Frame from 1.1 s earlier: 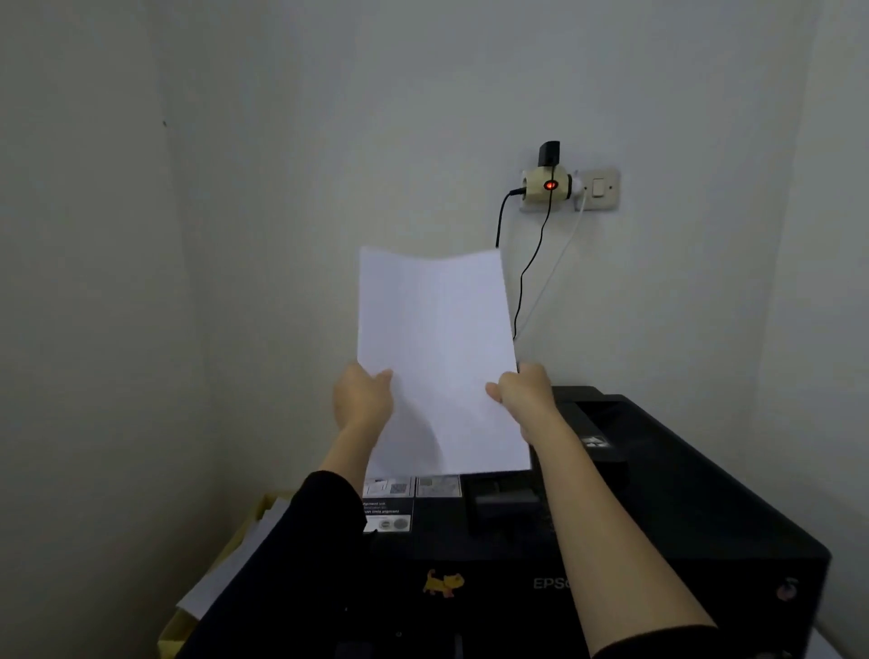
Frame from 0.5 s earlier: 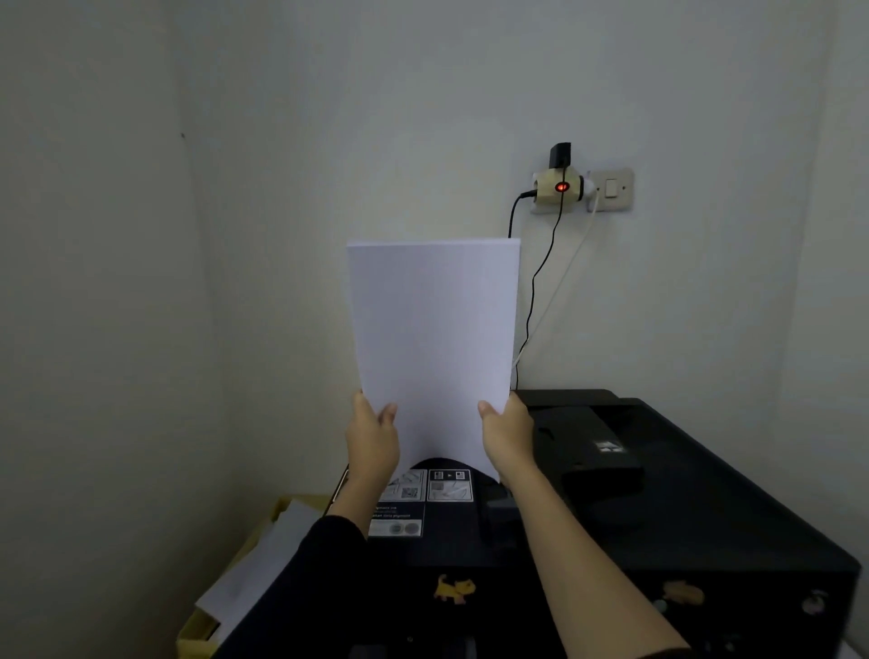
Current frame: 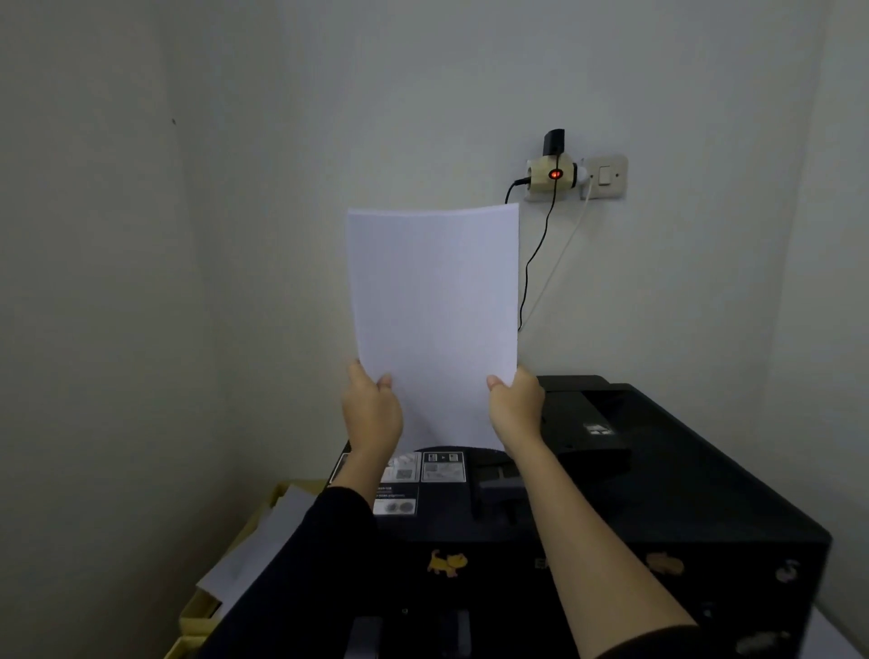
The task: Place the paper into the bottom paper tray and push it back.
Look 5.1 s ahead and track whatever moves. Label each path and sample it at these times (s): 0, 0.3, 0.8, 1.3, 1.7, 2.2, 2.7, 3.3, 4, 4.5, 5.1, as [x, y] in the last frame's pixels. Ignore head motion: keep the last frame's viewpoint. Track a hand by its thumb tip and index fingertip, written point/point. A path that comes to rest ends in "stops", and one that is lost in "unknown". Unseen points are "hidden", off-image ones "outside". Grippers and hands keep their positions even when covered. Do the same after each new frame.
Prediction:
stack of white paper: [436, 330] [493, 389] [629, 632] outside outside outside outside outside outside outside outside
left hand: [382, 376]/[365, 365] [414, 401]/[412, 385] outside outside outside unknown
right hand: [497, 380]/[496, 370] [574, 416]/[562, 421] outside outside outside unknown

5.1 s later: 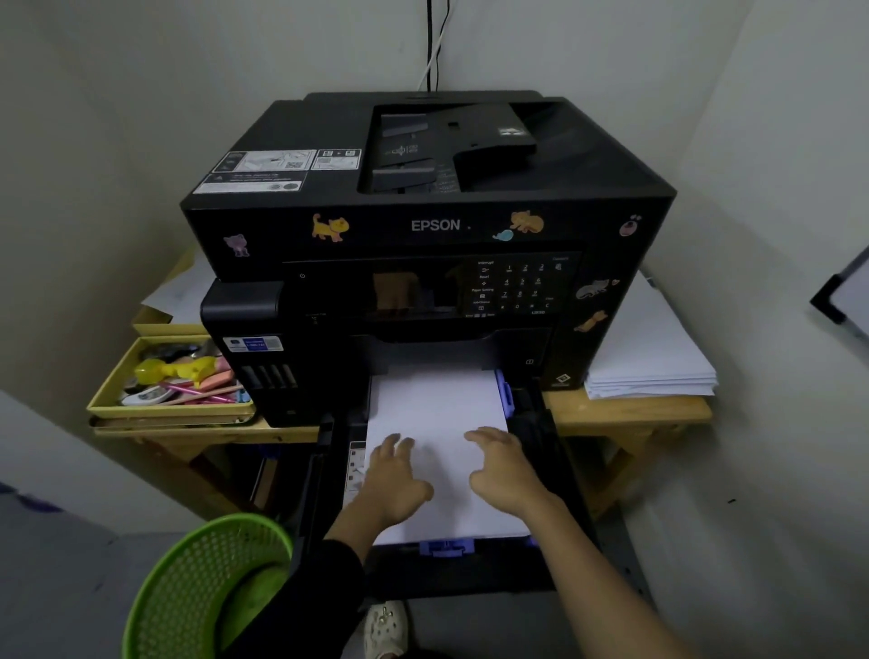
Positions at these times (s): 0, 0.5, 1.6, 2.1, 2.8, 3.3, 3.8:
stack of white paper: [440, 451] [439, 452] [435, 388] [434, 388] [436, 367] hidden hidden
black paper tray with blue guides: [445, 492] [446, 491] [439, 422] [439, 415] [436, 385] [437, 367] [440, 367]
left hand: [427, 485]/[409, 434] [436, 604]/[430, 486] [412, 449]/[408, 400] [399, 426]/[347, 460] [367, 326]/[384, 367] [370, 332]/[383, 337] [370, 317]/[362, 363]
right hand: [478, 473]/[469, 425] [468, 614]/[446, 485] [464, 449]/[451, 397] [479, 423]/[547, 432] [508, 323]/[531, 395] [500, 326]/[510, 349] [502, 321]/[517, 355]

